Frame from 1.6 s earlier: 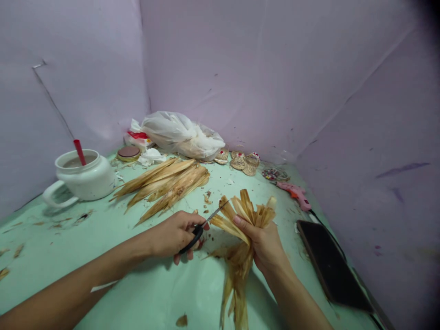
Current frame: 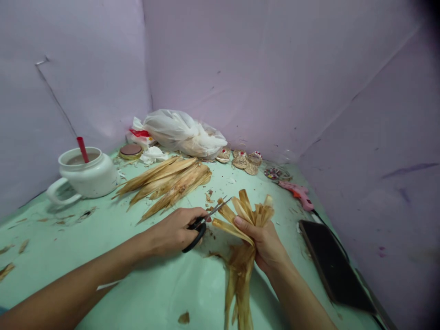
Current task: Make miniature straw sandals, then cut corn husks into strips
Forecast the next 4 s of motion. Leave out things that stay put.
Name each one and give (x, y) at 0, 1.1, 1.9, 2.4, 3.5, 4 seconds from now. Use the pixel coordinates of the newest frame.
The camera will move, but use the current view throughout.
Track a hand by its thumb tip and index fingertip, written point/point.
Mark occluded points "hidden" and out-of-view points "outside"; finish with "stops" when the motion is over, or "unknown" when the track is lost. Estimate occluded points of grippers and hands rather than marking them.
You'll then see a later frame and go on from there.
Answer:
black-handled scissors: (203, 223) (200, 224) (201, 223) (200, 224) (183, 203) (187, 197)
bundle of corn husk strips: (245, 247) (249, 243) (247, 243) (246, 243) (254, 245) (266, 250)
left hand: (201, 236)/(208, 231) (198, 242)/(208, 231) (199, 240)/(210, 229) (194, 242)/(210, 234) (195, 211)/(198, 201) (183, 207)/(190, 193)
right hand: (235, 218)/(232, 204) (243, 208)/(240, 205) (239, 210)/(238, 208) (240, 210)/(239, 208) (247, 214)/(245, 211) (259, 211)/(257, 209)

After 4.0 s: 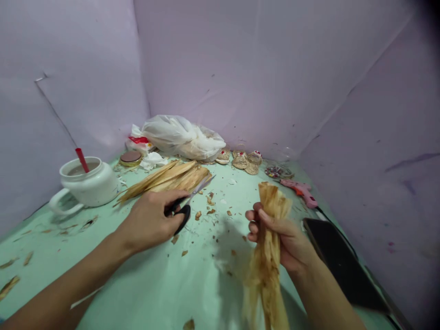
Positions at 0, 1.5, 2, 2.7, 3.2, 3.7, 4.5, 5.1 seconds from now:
black-handled scissors: (187, 201) (157, 176) (148, 172) (146, 169) (204, 210) (205, 203) (202, 203) (200, 207)
bundle of corn husk strips: (269, 252) (216, 239) (226, 200) (240, 150) (234, 242) (238, 243) (235, 247) (241, 229)
wide tapered corn husk: hidden hidden hidden (206, 174) (225, 263) (212, 252) (205, 252) (225, 255)
left hand: (183, 211)/(189, 197) (168, 181)/(165, 172) (146, 179)/(146, 172) (151, 176)/(150, 166) (220, 220)/(208, 208) (215, 212)/(208, 197) (210, 212)/(208, 197) (208, 215)/(208, 199)
right hand: (259, 212)/(258, 210) (204, 210)/(204, 204) unknown

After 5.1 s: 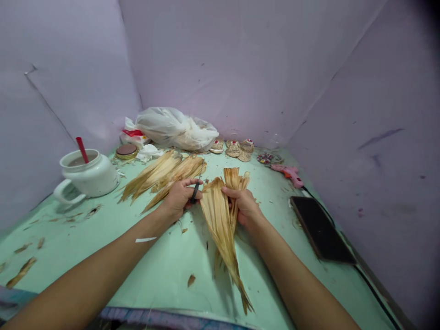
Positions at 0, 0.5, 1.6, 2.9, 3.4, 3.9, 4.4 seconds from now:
black-handled scissors: (196, 190) (197, 197) (185, 178) (201, 201) (188, 191) (195, 192) (190, 184)
bundle of corn husk strips: (234, 206) (234, 211) (235, 222) (250, 218) (247, 217) (240, 220) (225, 224)
wide tapered corn husk: (220, 229) (223, 229) (226, 229) (216, 231) (216, 231) (217, 229) (211, 234)
left hand: (203, 196)/(203, 183) (206, 200)/(207, 198) (190, 186)/(195, 178) (205, 211)/(209, 201) (198, 194)/(195, 186) (202, 197)/(200, 192) (205, 193)/(195, 182)
right hand: (221, 190)/(223, 187) (221, 189)/(225, 187) (226, 195)/(228, 190) (230, 190)/(231, 189) (232, 187)/(236, 185) (219, 200)/(231, 196) (207, 214)/(203, 202)

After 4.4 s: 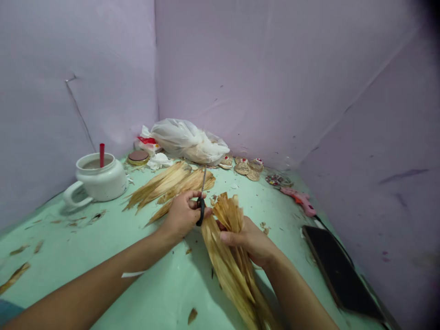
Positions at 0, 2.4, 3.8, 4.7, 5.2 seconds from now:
black-handled scissors: (201, 201) hidden (178, 165) (235, 239) (196, 198)
bundle of corn husk strips: (238, 252) (264, 238) (268, 247) (245, 244) (247, 248)
right hand: (220, 238)/(214, 222) (244, 231)/(242, 227) (256, 211)/(257, 206) (248, 205)/(245, 202) (240, 223)/(238, 211)

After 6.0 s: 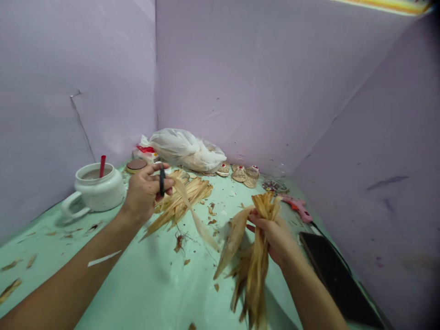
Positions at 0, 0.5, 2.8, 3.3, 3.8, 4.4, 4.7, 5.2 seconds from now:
black-handled scissors: (162, 178) (202, 207) (204, 217) (223, 236) (217, 229) (212, 230) (208, 239) (207, 239)
bundle of corn husk strips: (259, 252) (239, 264) (260, 258) (287, 256) (263, 266) (267, 256) (265, 258) (262, 258)
short pale corn husk piece: (233, 238) hidden (228, 231) (237, 219) stops
left hand: (175, 182)/(169, 168) (209, 222)/(207, 205) (205, 230)/(207, 222) (223, 248)/(220, 235) (232, 244)/(221, 224) (217, 243)/(217, 241) (207, 249)/(209, 252) (202, 251)/(205, 254)
right hand: (246, 218)/(250, 212) (220, 242)/(219, 237) (240, 231)/(244, 224) (265, 213)/(274, 214) (243, 221)/(244, 221) (247, 223)/(252, 218) (241, 233)/(251, 230) (239, 235)/(252, 234)

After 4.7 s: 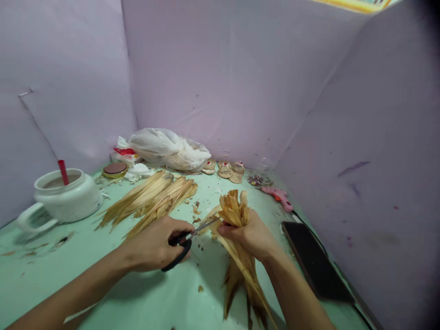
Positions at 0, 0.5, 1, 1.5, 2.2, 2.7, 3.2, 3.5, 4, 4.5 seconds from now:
black-handled scissors: (186, 240) (185, 240) (188, 241) (178, 218) (194, 264) (181, 226) (202, 229) (201, 222) (202, 220) (201, 278)
bundle of corn husk strips: (241, 253) (239, 253) (237, 253) (236, 242) (233, 267) (238, 268) (234, 273) (235, 279) (234, 279) (230, 288)
pale corn husk strip: hidden hidden hidden hidden (217, 234) (217, 234) (219, 243) (218, 244) (215, 244) (200, 239)
left hand: (184, 251)/(186, 254) (180, 253)/(183, 256) (179, 257)/(198, 255) (186, 225)/(185, 215) (211, 250)/(208, 265) (191, 227)/(187, 224) (200, 242)/(204, 231) (195, 234)/(203, 223) (194, 232)/(202, 217) (190, 293)/(209, 265)
right hand: (219, 230)/(228, 226) (217, 232)/(230, 230) (215, 231)/(229, 230) (233, 206)/(241, 201) (240, 231)/(244, 235) (241, 230)/(247, 231) (229, 241)/(235, 233) (226, 253)/(229, 239) (225, 238)/(227, 239) (226, 243)/(226, 248)

